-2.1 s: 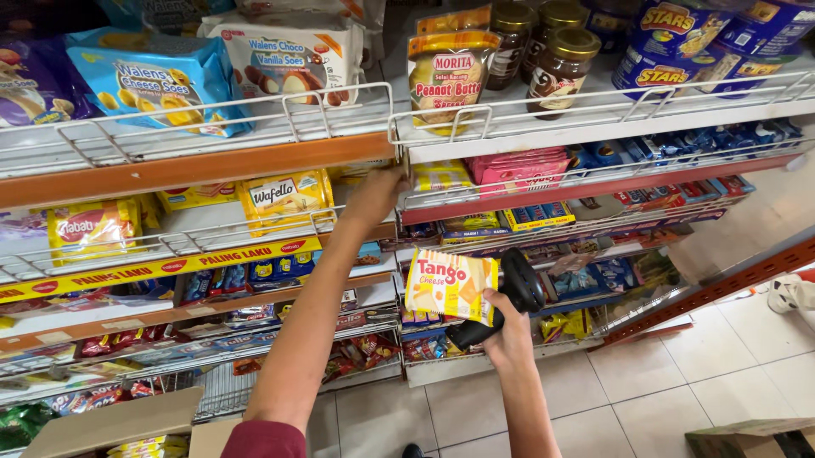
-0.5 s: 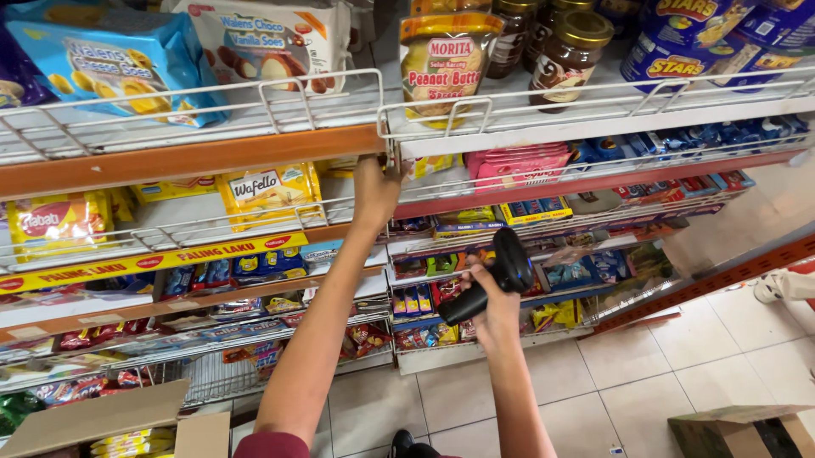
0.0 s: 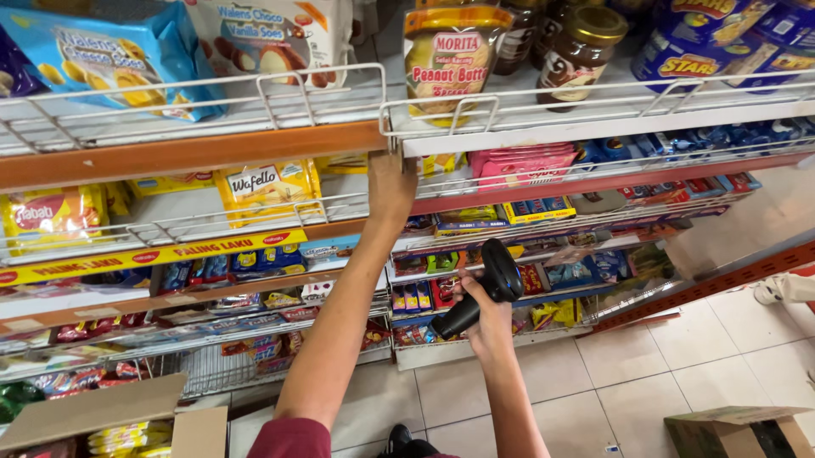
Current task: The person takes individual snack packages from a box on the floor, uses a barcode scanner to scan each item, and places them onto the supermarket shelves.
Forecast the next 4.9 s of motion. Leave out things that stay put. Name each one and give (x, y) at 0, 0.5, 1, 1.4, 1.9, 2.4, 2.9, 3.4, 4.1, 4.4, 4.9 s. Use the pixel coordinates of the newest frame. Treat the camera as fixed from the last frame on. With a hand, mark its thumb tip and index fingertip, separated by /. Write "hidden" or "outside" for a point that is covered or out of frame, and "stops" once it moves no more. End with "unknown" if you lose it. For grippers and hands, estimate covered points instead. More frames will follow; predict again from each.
black barcode scanner: (492, 282) (472, 290) (341, 372) (239, 453) outside (236, 444) outside (238, 442) (435, 340) (438, 324) (415, 337)
yellow Tango wafer pack: (437, 163) (458, 146) stops
yellow Tango wafer pack: hidden outside outside outside (177, 453) (155, 452) outside (202, 433) (369, 357) (383, 381) (355, 395)
left hand: (409, 157)/(405, 142) (403, 177)/(395, 147) (280, 405)/(273, 393) outside (223, 445)/(209, 417) (203, 443)/(174, 419) outside/(161, 441) (185, 447)/(221, 416) (351, 367)/(369, 346) (375, 392)/(412, 361) (350, 408)/(384, 368)
right hand: (466, 282)/(475, 273) (445, 294)/(454, 283) (334, 394)/(328, 386) outside outside outside outside (217, 454)/(223, 456) (409, 362)/(413, 354) (417, 351)/(423, 328) (392, 372)/(398, 346)

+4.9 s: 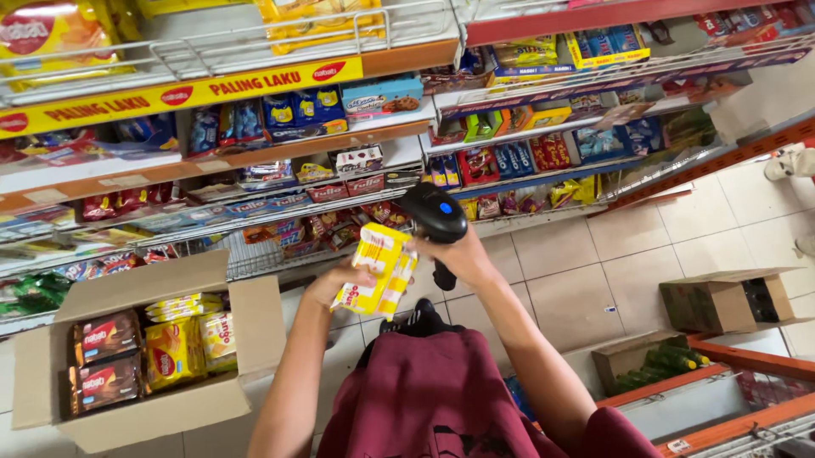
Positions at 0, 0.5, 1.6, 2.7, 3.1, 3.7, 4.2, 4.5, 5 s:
black barcode scanner: (436, 221) (442, 282) (532, 240) (535, 241) (530, 241) (530, 197) (577, 142) (586, 152) (560, 186)
yellow Tango wafer pack: (378, 270) (381, 258) (458, 238) (461, 234) (460, 229) (474, 202) (512, 157) (519, 52) (527, 6)
left hand: (370, 285)/(401, 252) (375, 270)/(391, 244) (453, 240)/(472, 221) (450, 243)/(474, 221) (450, 242)/(474, 217) (490, 233)/(495, 168) (497, 176)/(481, 151) (492, 67)/(472, 42) (491, 17)/outside
right hand: (411, 254)/(417, 230) (422, 292)/(425, 292) (517, 248)/(516, 250) (522, 255)/(518, 256) (515, 257)/(513, 257) (494, 221)/(502, 204) (553, 161)/(558, 133) (562, 155)/(565, 147) (546, 197)/(541, 191)

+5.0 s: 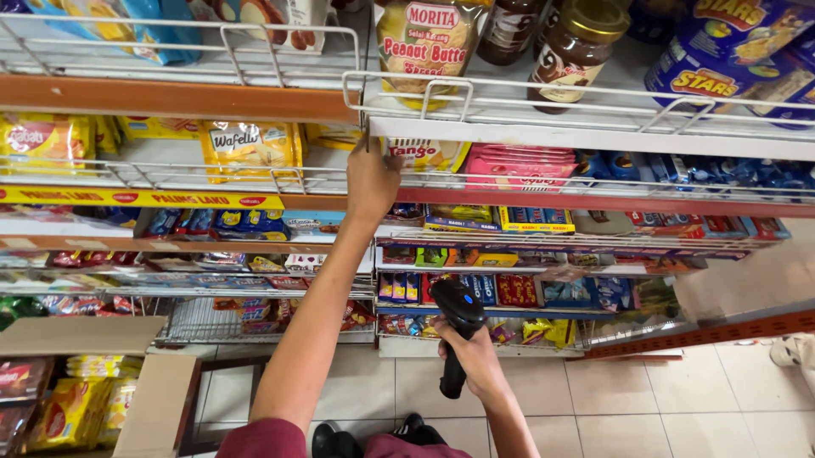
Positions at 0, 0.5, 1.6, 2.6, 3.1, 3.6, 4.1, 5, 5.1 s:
black barcode scanner: (457, 318) (427, 321) (199, 357) (198, 346) (164, 337) (147, 354) (136, 352) (340, 319) (377, 313)
yellow Tango wafer pack: hidden hidden (144, 340) (113, 358) (152, 355) (120, 358) (96, 363) (267, 315) (311, 305)
left hand: (400, 156)/(385, 134) (370, 249)/(348, 228) (167, 337)/(163, 347) (118, 381)/(124, 381) (146, 374)/(143, 351) (100, 368)/(140, 345) (61, 378)/(122, 343) (261, 336)/(231, 262) (287, 316)/(273, 259)
right hand: (440, 326)/(439, 319) (409, 339)/(409, 338) (191, 379)/(201, 372) (190, 367)/(201, 360) (151, 350)/(160, 337) (137, 381)/(138, 363) (118, 374)/(126, 367) (306, 331)/(318, 308) (346, 323)/(352, 308)

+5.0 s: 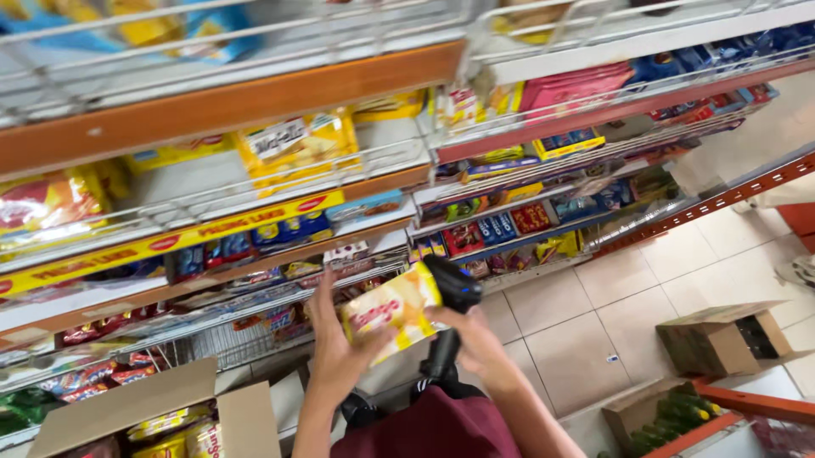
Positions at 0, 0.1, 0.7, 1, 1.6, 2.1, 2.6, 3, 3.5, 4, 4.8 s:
black barcode scanner: (452, 293) (483, 275) (571, 218) (564, 225) (557, 229) (479, 263) (328, 390) (262, 434) (254, 418) (258, 410) (225, 424)
yellow Tango wafer pack: (392, 313) (424, 289) (499, 115) (507, 107) (497, 107) (525, 106) stops
yellow Tango wafer pack: hidden hidden hidden hidden hidden hidden hidden (193, 425) (191, 426) (198, 448) (172, 436)
left hand: (397, 334)/(339, 274) (411, 307)/(359, 261) (469, 123)/(444, 103) (469, 118)/(447, 91) (466, 115)/(449, 107) (450, 227)/(444, 210) (261, 446)/(242, 442) (215, 413)/(201, 434) (213, 415)/(197, 430) outside/(208, 453) (196, 409)/(233, 396)
right hand: (427, 315)/(423, 291) (460, 295)/(452, 280) (549, 226)/(552, 215) (548, 232)/(548, 225) (541, 234)/(539, 230) (471, 275)/(468, 270) (327, 413)/(327, 405) outside/(263, 453) (254, 442)/(256, 434) (266, 431)/(267, 427) (232, 448)/(224, 407)

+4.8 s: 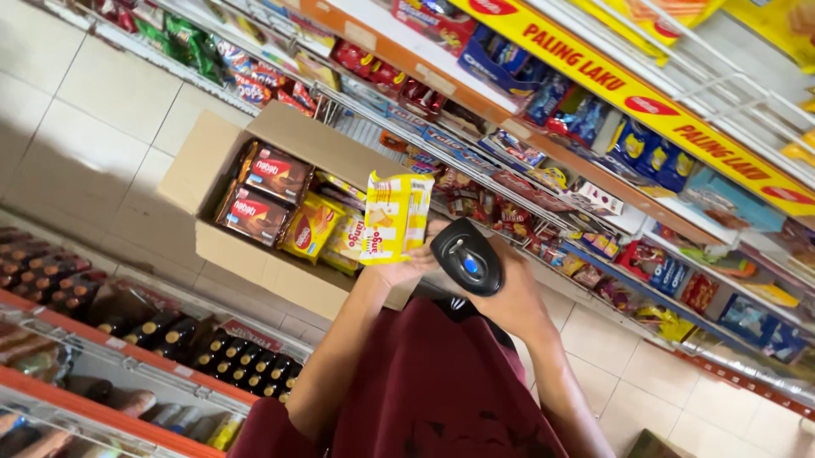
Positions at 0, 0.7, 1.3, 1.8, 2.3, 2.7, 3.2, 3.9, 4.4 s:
black barcode scanner: (467, 258) (583, 305) (721, 372) (785, 349) (790, 347) (766, 365) (757, 387) outside outside
yellow Tango wafer pack: (393, 219) (487, 253) (615, 305) (705, 360) (728, 356) (708, 324) (719, 324) (810, 384) outside
left hand: (414, 212)/(451, 231) (499, 241)/(528, 286) (624, 292)/(639, 340) (699, 336)/(722, 374) (728, 342)/(715, 339) (707, 316)/(694, 318) (718, 313)/(705, 316) (810, 435)/outside outside
right hand: (462, 282)/(474, 245) (561, 311)/(555, 301) (703, 379)/(692, 372) (747, 359)/(757, 339) (752, 356)/(763, 344) (742, 369)/(745, 365) (740, 402)/(740, 398) outside/(780, 346) outside

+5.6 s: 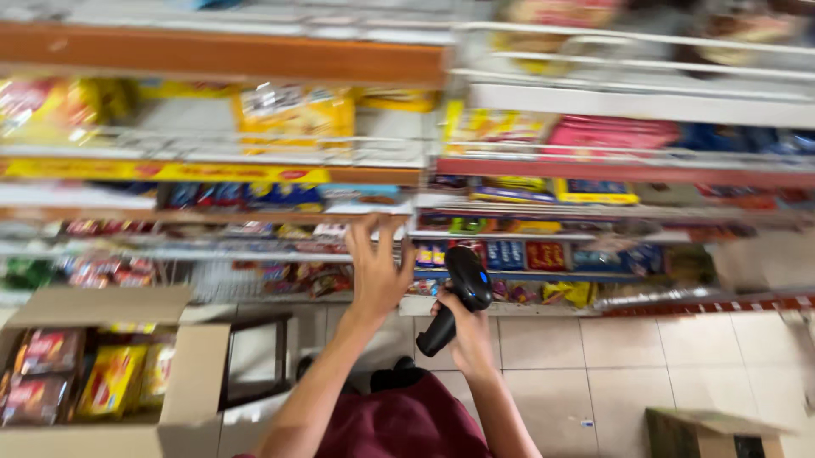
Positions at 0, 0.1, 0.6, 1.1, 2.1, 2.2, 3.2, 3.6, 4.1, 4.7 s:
black barcode scanner: (463, 288) (439, 290) (273, 342) (223, 332) (179, 327) (161, 328) (274, 303) (427, 292) (564, 270) (546, 265)
yellow Tango wafer pack: (130, 328) (130, 328) (130, 328) (142, 313) (112, 352) (115, 344) (180, 303) (350, 290) (498, 173) (512, 168)
left hand: (410, 243)/(401, 217) (372, 276)/(366, 256) (208, 348)/(193, 343) (174, 307)/(156, 321) (135, 360)/(136, 345) (139, 352)/(142, 338) (196, 328)/(198, 311) (315, 321)/(330, 278) (472, 209)/(453, 166) (497, 146)/(455, 132)
right hand: (443, 292)/(449, 287) (418, 301)/(422, 292) (265, 364)/(267, 359) (213, 355)/(217, 348) (172, 353)/(183, 341) (153, 353)/(162, 345) (247, 318)/(257, 303) (397, 306)/(415, 272) (534, 267)/(547, 250) (514, 264)/(523, 257)

